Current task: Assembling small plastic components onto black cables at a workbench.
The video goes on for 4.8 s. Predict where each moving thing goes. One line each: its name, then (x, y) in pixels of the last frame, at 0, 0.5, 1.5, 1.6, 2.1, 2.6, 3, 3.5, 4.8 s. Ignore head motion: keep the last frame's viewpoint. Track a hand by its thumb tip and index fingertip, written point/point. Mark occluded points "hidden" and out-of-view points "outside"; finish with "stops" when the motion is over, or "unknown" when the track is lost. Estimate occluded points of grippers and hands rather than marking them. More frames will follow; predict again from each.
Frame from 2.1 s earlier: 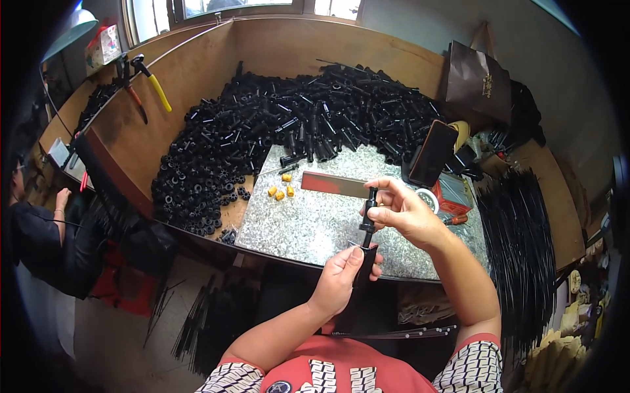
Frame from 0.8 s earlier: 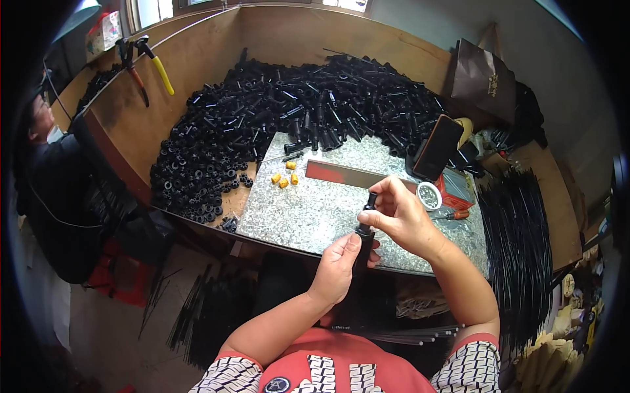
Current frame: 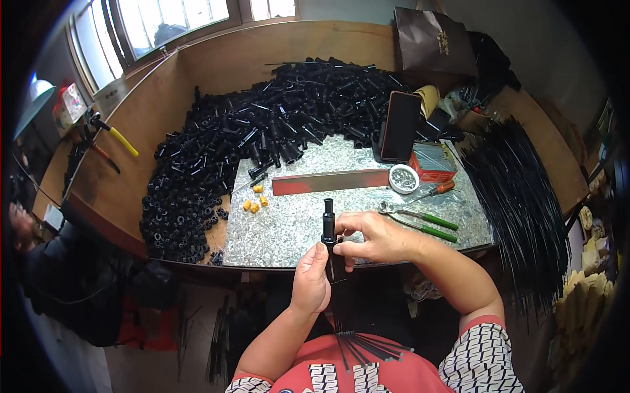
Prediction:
black plastic tubular runner: (329, 224) (328, 222) (333, 224) (332, 223) (323, 226) (311, 229) (308, 229) (306, 231) (295, 234)
bundle of thin black ribs on a wire: (338, 280) (339, 278) (343, 280) (342, 280) (340, 281) (332, 281) (329, 282) (330, 285) (312, 283)
left hand: (322, 242)/(344, 238) (322, 243)/(342, 240) (327, 243)/(347, 244) (326, 243)/(347, 243) (320, 248)/(340, 241) (308, 248)/(326, 237) (304, 250)/(320, 236) (306, 251)/(325, 237) (292, 255)/(319, 241)
right hand: (340, 252)/(335, 244) (338, 252)/(335, 239) (340, 253)/(342, 243) (340, 253)/(341, 241) (335, 254)/(346, 248) (326, 261)/(330, 272) (323, 261)/(330, 274) (326, 254)/(328, 271) (317, 263)/(326, 276)

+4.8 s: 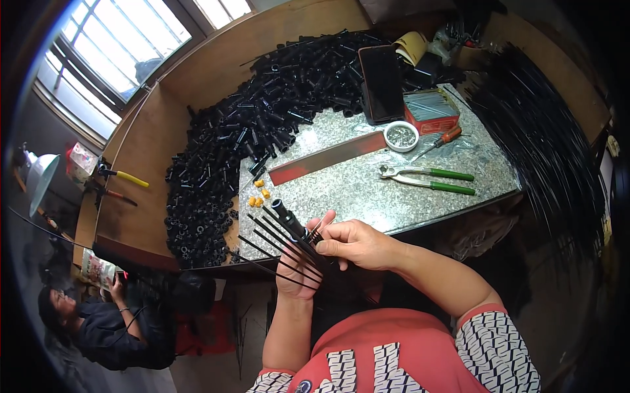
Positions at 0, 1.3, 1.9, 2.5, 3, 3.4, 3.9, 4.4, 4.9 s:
black plastic tubular runner: (289, 221) (266, 232) (246, 233) (234, 263) (240, 271) (236, 263) (236, 274) (234, 278) (233, 284)
bundle of thin black ribs on a wire: (315, 265) (296, 269) (261, 265) (228, 283) (229, 285) (236, 274) (236, 280) (236, 284) (238, 293)
left hand: (290, 242)/(316, 222) (277, 248)/(297, 223) (238, 265)/(248, 241) (253, 273)/(240, 264) (252, 283)/(247, 262) (261, 264)/(233, 255) (258, 269)/(245, 265) (263, 274)/(247, 272) (262, 277)/(250, 280)
right hand: (315, 246)/(330, 256) (294, 252)/(307, 260) (273, 259)/(277, 252) (265, 281)/(275, 271) (266, 280)/(279, 277) (263, 272)/(275, 270) (267, 277)/(274, 273) (268, 281)/(269, 283) (267, 285)/(271, 286)

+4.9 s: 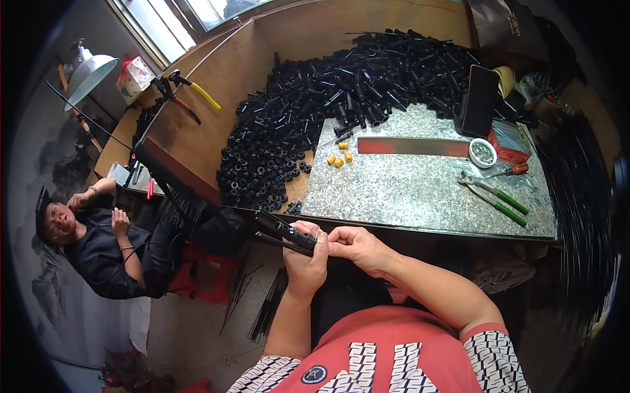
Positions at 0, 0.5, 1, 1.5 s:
black plastic tubular runner: (290, 233) (301, 229) (352, 230) (371, 220)
bundle of thin black ribs on a wire: (290, 245) (300, 241) (352, 235) (364, 222)
left hand: (324, 236)/(312, 234) (332, 234)/(324, 233) (374, 236)/(365, 237) (386, 233)/(371, 237)
right hand: (324, 246)/(325, 248) (334, 244)/(331, 246) (440, 223)/(440, 210) (499, 204)/(505, 201)

